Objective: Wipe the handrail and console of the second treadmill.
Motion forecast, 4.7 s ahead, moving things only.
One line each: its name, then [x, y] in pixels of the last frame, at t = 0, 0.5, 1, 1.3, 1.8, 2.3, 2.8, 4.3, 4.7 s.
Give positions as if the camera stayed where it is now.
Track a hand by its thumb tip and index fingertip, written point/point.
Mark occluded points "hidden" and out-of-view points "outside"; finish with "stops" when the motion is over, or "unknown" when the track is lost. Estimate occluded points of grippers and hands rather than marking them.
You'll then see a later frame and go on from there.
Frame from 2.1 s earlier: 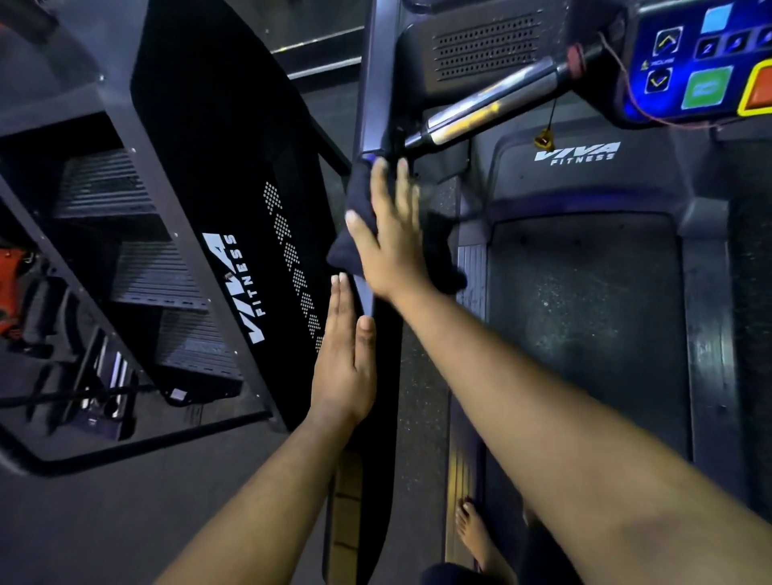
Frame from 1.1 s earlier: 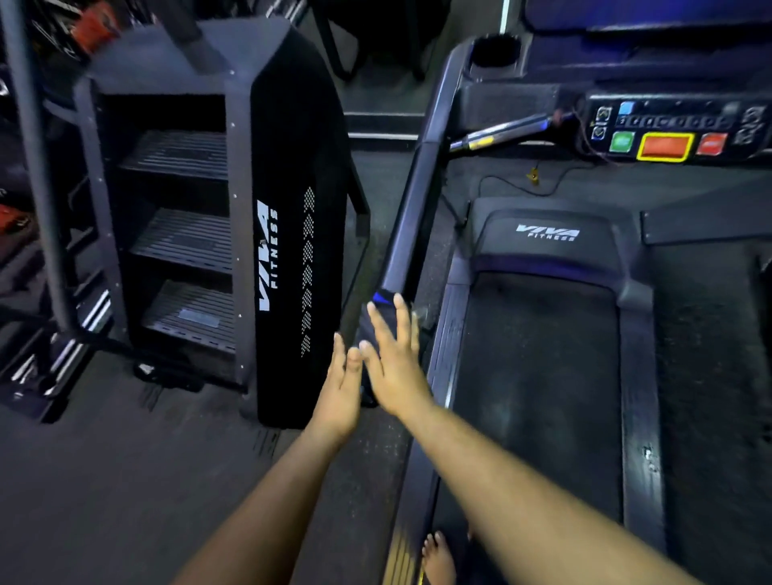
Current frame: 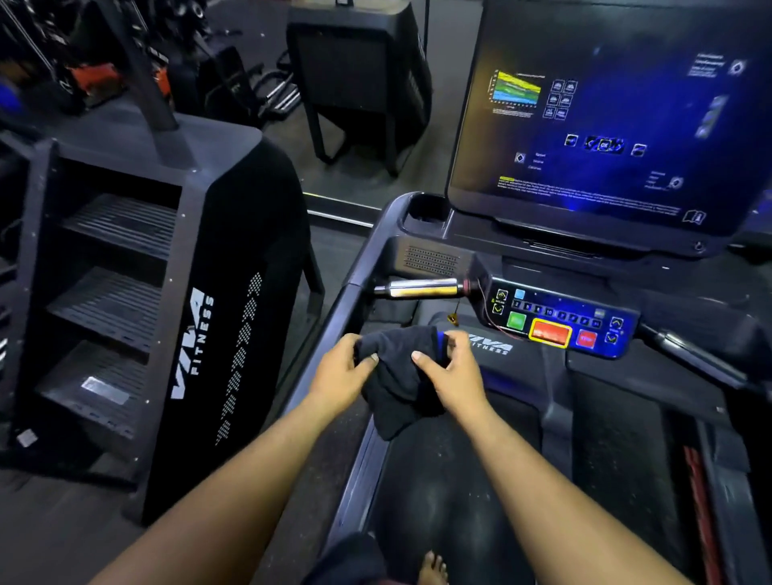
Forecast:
dark cleaning cloth: [399, 374] [406, 283] [400, 285] [407, 286] [417, 285] [404, 292] [424, 282] [697, 337] [672, 348]
left hand: [376, 352]/[374, 343] [371, 269]/[366, 249] [371, 268]/[369, 249] [371, 267]/[369, 248] [371, 267]/[370, 247] [371, 266]/[371, 247] [390, 271]/[389, 258] [689, 302]/[692, 291] [656, 314]/[673, 297]
right hand: [413, 351]/[434, 335] [383, 304]/[387, 276] [382, 307]/[398, 281] [391, 312]/[410, 283] [393, 303]/[420, 284] [390, 306]/[402, 275] [439, 284]/[423, 265] [721, 329]/[753, 329] [677, 323]/[670, 326]

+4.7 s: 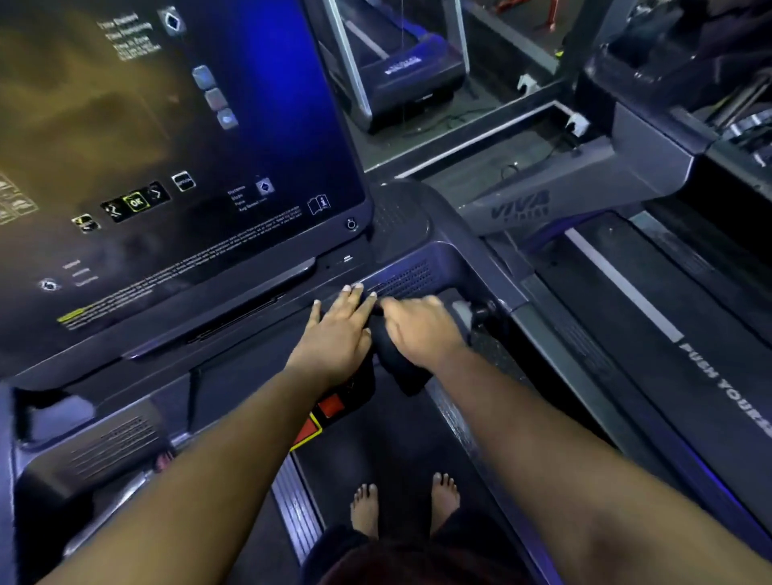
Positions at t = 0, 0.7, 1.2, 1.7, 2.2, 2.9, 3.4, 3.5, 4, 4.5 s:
dark cleaning cloth: [404, 343] [414, 323] [426, 320] [406, 338] [473, 384] [715, 571] [676, 522] [675, 514] [581, 400] [554, 373]
left hand: [367, 327]/[370, 291] [370, 326]/[371, 289] [368, 325]/[371, 290] [393, 339]/[376, 310] [446, 397]/[452, 382] [706, 543]/[670, 503] [584, 445]/[581, 393] [574, 435]/[576, 382] [499, 369]/[500, 311] [476, 356]/[479, 294]
right hand: [389, 318]/[391, 316] [404, 326]/[418, 325] [412, 315]/[446, 304] [404, 329]/[412, 310] [474, 400]/[518, 371] [699, 579]/[738, 522] [652, 526]/[676, 470] [642, 503]/[666, 449] [560, 409]/[576, 357] [546, 389]/[528, 341]

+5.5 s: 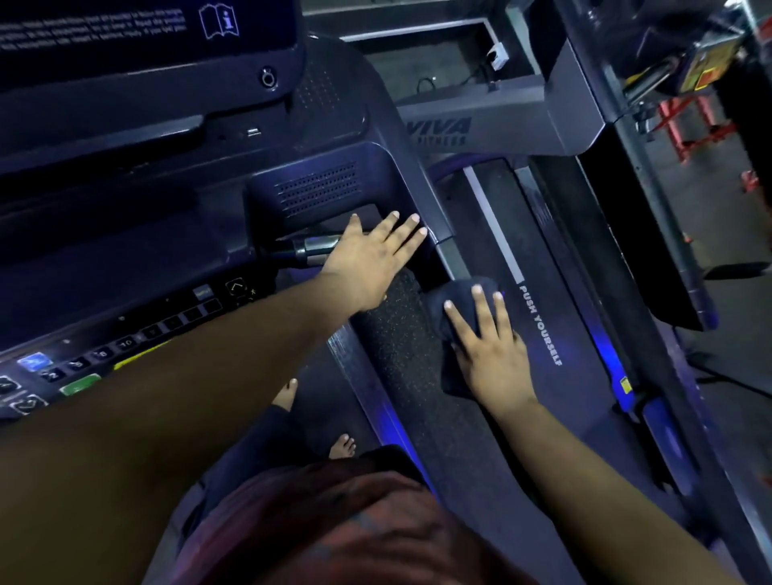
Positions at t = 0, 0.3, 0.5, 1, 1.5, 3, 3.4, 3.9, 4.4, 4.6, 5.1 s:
dark cleaning cloth: [470, 326] [453, 292] [489, 368] [501, 386] [536, 460] [520, 426] [561, 510] [570, 533] outside outside outside
left hand: [385, 288]/[417, 222] [391, 291]/[418, 222] [390, 294]/[419, 230] [432, 357]/[471, 301] [462, 426]/[498, 369] [462, 385]/[479, 328] [524, 497]/[530, 429] [550, 556]/[537, 488] outside outside outside
right hand: [454, 342]/[450, 296] [438, 307]/[422, 268] [474, 390]/[458, 350] [494, 425]/[488, 379] [524, 475]/[520, 437] [495, 425]/[485, 383] [547, 520]/[539, 488] [575, 546]/[561, 522] outside outside outside

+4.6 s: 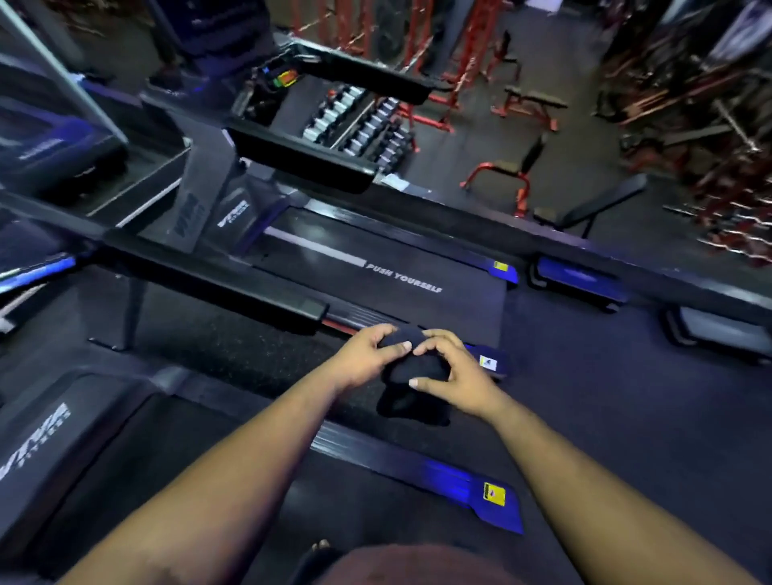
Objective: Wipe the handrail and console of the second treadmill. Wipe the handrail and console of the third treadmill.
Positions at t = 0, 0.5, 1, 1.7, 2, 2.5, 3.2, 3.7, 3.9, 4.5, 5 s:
dark cleaning cloth: [413, 374] [647, 480] outside outside outside outside [763, 422] [670, 339] [644, 328] [546, 313] [450, 316]
left hand: [419, 349]/[418, 348] [681, 451]/[666, 432] outside outside outside outside [746, 405]/[747, 389] [659, 334]/[651, 327] [631, 324]/[628, 322] [547, 309]/[538, 308] [451, 298]/[444, 300]
right hand: [420, 383]/[424, 354] [669, 453]/[667, 440] outside outside outside outside outside [680, 324]/[682, 325] [648, 312]/[655, 308] [544, 283]/[530, 274] [434, 295]/[424, 286]

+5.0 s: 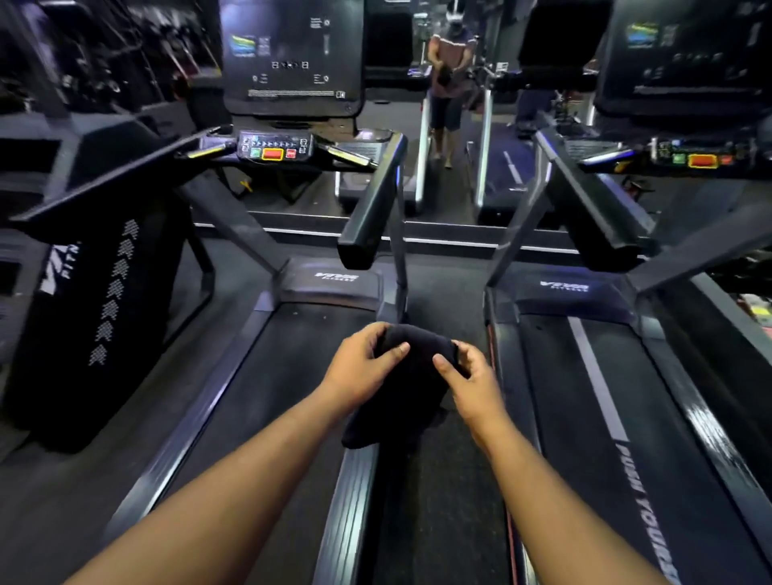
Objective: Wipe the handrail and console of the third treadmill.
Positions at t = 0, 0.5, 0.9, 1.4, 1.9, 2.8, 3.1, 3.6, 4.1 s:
dark cleaning cloth: [404, 380] [355, 239] [361, 235] [375, 232] [365, 217] [365, 220] [370, 231] [371, 207] [375, 195]
left hand: [404, 340]/[400, 335] [338, 217]/[331, 222] [334, 212]/[331, 208] [370, 207]/[349, 197] [369, 205]/[339, 192] [370, 202]/[343, 194] [369, 205]/[346, 195] [380, 196]/[353, 192] [394, 182]/[366, 172]
right hand: [433, 354]/[446, 341] [365, 204]/[378, 193] [354, 203]/[352, 196] [377, 207]/[383, 212] [359, 195]/[352, 190] [362, 204]/[370, 189] [375, 209]/[383, 203] [368, 187]/[370, 175] [374, 173]/[379, 165]

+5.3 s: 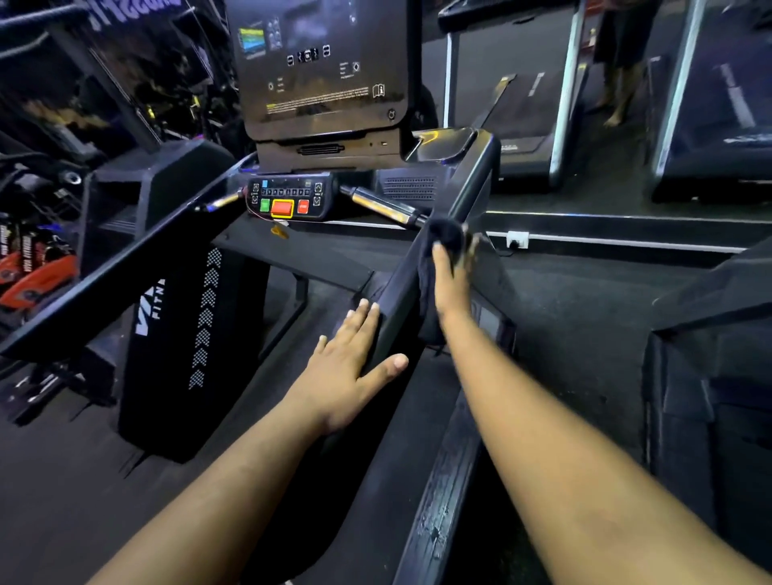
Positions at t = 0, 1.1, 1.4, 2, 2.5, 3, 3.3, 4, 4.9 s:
dark cleaning cloth: [437, 275] [395, 321] [434, 296] [350, 391] [318, 465] outside outside outside outside
left hand: [400, 358]/[376, 304] [397, 356]/[368, 300] [394, 356]/[369, 299] [309, 471]/[301, 377] [252, 474]/[251, 386] outside/[261, 577] outside outside outside
right hand: [432, 242]/[463, 227] [388, 314]/[402, 276] [441, 272]/[456, 263] [332, 403]/[364, 348] [303, 447]/[306, 396] outside outside unknown

